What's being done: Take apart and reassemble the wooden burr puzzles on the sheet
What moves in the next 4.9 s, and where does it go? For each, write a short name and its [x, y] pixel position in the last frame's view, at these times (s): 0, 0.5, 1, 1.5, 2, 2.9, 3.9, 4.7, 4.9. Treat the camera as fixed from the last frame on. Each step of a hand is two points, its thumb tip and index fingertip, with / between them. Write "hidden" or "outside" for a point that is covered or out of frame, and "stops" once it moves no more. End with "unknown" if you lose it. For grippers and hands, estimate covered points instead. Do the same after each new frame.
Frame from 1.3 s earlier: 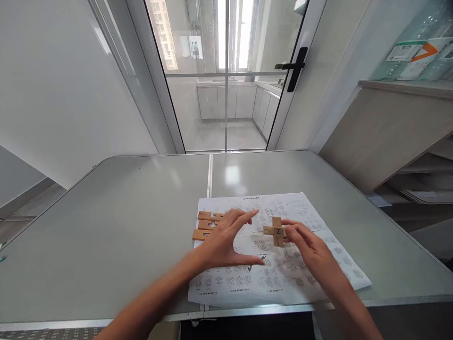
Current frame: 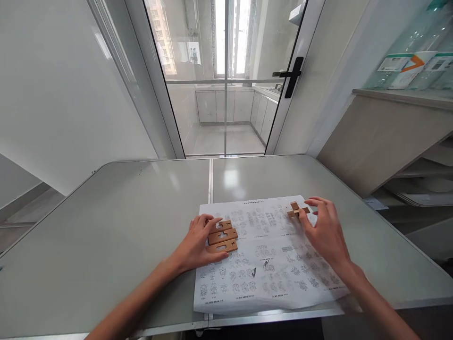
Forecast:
flat wooden piece with closed slot: [222, 246] [232, 247] [237, 259] [249, 253] [263, 243] [271, 233] [268, 234] [275, 232] [272, 232]
flat wooden piece with cross notch: [221, 227] [228, 228] [225, 228] [225, 229] [226, 227] [226, 225] [240, 229] [260, 238] [258, 238]
flat wooden piece with side notch: [222, 236] [231, 238] [245, 230] stops
left hand: [226, 256]/[224, 220] [236, 262]/[233, 227] [224, 231]/[227, 223] [224, 228]/[225, 223] [222, 223]/[221, 225] [219, 232]/[212, 229] [234, 230]/[229, 239] [254, 240]/[244, 247] [251, 240]/[242, 247]
right hand: [300, 210]/[303, 204] [243, 260]/[234, 257] [241, 267]/[239, 262] [248, 253]/[255, 266] [272, 240]/[254, 249] [276, 240]/[256, 247] [268, 243]/[259, 247] [270, 244]/[266, 236] [267, 246]/[266, 235]

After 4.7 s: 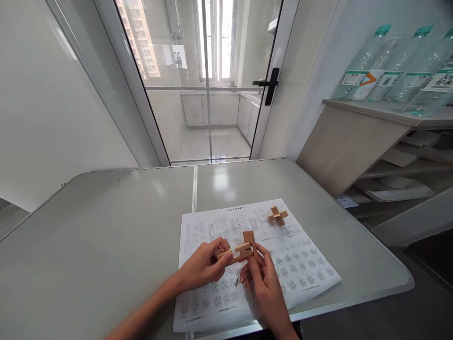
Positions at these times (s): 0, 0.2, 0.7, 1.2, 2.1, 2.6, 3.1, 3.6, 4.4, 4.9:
flat wooden piece with closed slot: [251, 246] [249, 246] [249, 244] [250, 243] [239, 245] [235, 245] [232, 246] [233, 249] [228, 246] [205, 222]
flat wooden piece with cross notch: [236, 253] [235, 253] [236, 252] [238, 251] [240, 252] [244, 247] [242, 247] [244, 246] [239, 246] [210, 217]
flat wooden piece with side notch: [222, 247] [222, 247] [222, 247] [222, 247] [222, 247] hidden hidden hidden hidden [214, 255]
left hand: [234, 253]/[225, 261] [232, 254]/[224, 261] [231, 252]/[223, 260] [233, 251]/[225, 260] [232, 251]/[226, 261] [234, 254]/[231, 266] [231, 252]/[224, 264] [237, 254]/[231, 266] [230, 248]/[228, 261] [203, 222]/[206, 231]
right hand: [250, 256]/[248, 246] [247, 257]/[248, 244] [251, 260]/[250, 240] [253, 263]/[254, 238] [246, 270]/[241, 241] [249, 270]/[239, 242] [244, 271]/[234, 244] [243, 269]/[236, 244] [236, 268]/[230, 242] [227, 254]/[217, 239]

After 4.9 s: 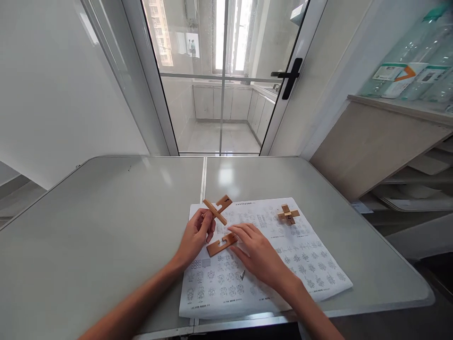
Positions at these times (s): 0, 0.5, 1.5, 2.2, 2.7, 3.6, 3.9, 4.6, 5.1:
flat wooden piece with closed slot: [214, 212] [212, 207] [235, 236] [237, 246] [244, 240] [245, 238] [245, 237] [241, 236] [258, 211]
flat wooden piece with cross notch: [219, 207] [217, 203] [241, 238] [245, 245] [249, 247] [245, 243] [245, 240] [243, 241] [258, 214]
flat wooden piece with side notch: [222, 245] [222, 245] [247, 222] [245, 236] [246, 244] [245, 247] [242, 245] [236, 244] [258, 215]
left hand: [213, 211]/[215, 220] [210, 210]/[210, 217] [230, 238]/[230, 241] [231, 247]/[231, 250] [234, 247]/[233, 251] [231, 242]/[235, 245] [230, 238]/[232, 242] [228, 227]/[226, 233] [211, 209]/[214, 215]
right hand: [234, 246]/[225, 230] [229, 245]/[229, 247] [255, 213]/[249, 222] [248, 217]/[247, 233] [243, 221]/[237, 231] [240, 227]/[235, 230] [238, 229]/[236, 232] [241, 227]/[240, 233] [264, 219]/[264, 222]

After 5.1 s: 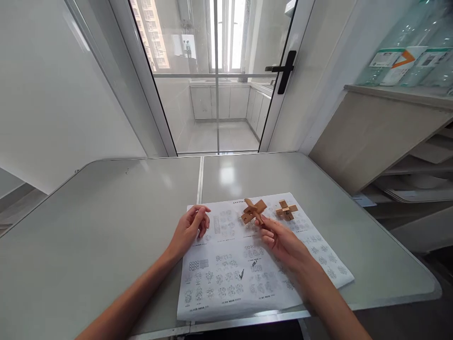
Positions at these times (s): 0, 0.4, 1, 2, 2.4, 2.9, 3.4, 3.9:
flat wooden piece with closed slot: [253, 209] [267, 204] [269, 200] stops
flat wooden piece with cross notch: [253, 212] [268, 206] [269, 200] stops
flat wooden piece with side notch: [253, 212] [268, 206] [269, 200] stops
left hand: [205, 208]/[209, 214] [207, 209]/[210, 216] [208, 210]/[209, 217] [211, 213]/[209, 219] stops
right hand: [260, 216]/[261, 219] [271, 209]/[270, 209] [271, 222]/[270, 223] [257, 257]/[257, 265] stops

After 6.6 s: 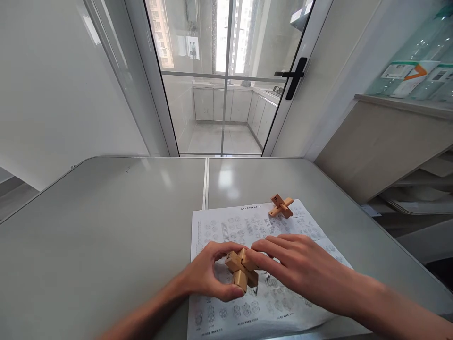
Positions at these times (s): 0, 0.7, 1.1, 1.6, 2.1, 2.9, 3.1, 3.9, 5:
pale notched wooden bar: [242, 268] [241, 273] [243, 280] [244, 281] [243, 279] [242, 278] [244, 283] [269, 252] [264, 255]
pale notched wooden bar: [242, 268] [241, 273] [242, 280] [243, 279] [242, 277] [241, 275] [240, 282] [232, 233] [240, 250]
pale notched wooden bar: [241, 274] [239, 276] [239, 281] [239, 282] [237, 281] [237, 280] [236, 285] [232, 247] [241, 260]
left hand: [243, 295]/[251, 260] [240, 299]/[251, 276] [241, 301]/[249, 279] [241, 305]/[254, 279] [238, 304]/[250, 279] [237, 303]/[247, 282] [239, 307]/[250, 287] [240, 259]/[238, 230] [246, 279]/[249, 241]
right hand: [269, 259]/[252, 266] [261, 266]/[244, 259] [247, 314]/[223, 260] [244, 308]/[230, 268] [247, 312]/[231, 263] [248, 314]/[228, 259] [245, 305]/[225, 263] [273, 268]/[266, 239] [252, 255]/[250, 250]

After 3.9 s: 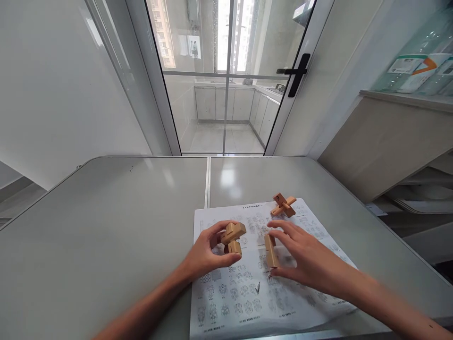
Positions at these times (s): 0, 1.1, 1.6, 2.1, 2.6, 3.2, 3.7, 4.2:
pale notched wooden bar: [270, 251] [266, 254] [266, 254] [266, 254] [266, 251] [254, 246] [213, 228] [203, 220]
pale notched wooden bar: [234, 232] [241, 249] [268, 257] [285, 263] [275, 258] [261, 246] [220, 225] [210, 217]
pale notched wooden bar: [234, 246] [242, 259] [241, 256] [250, 261] [257, 253] [246, 247] [206, 230] [196, 223]
left hand: [241, 258]/[240, 229] [248, 278]/[251, 240] [247, 277]/[248, 239] [257, 286]/[258, 245] [271, 284]/[272, 237] [263, 267]/[260, 235] [223, 235]/[215, 218] [214, 225]/[203, 212]
right hand: [275, 267]/[267, 238] [253, 254]/[252, 249] [281, 257]/[276, 257] [293, 256]/[290, 261] [277, 246]/[273, 249] [278, 237]/[274, 239] stops

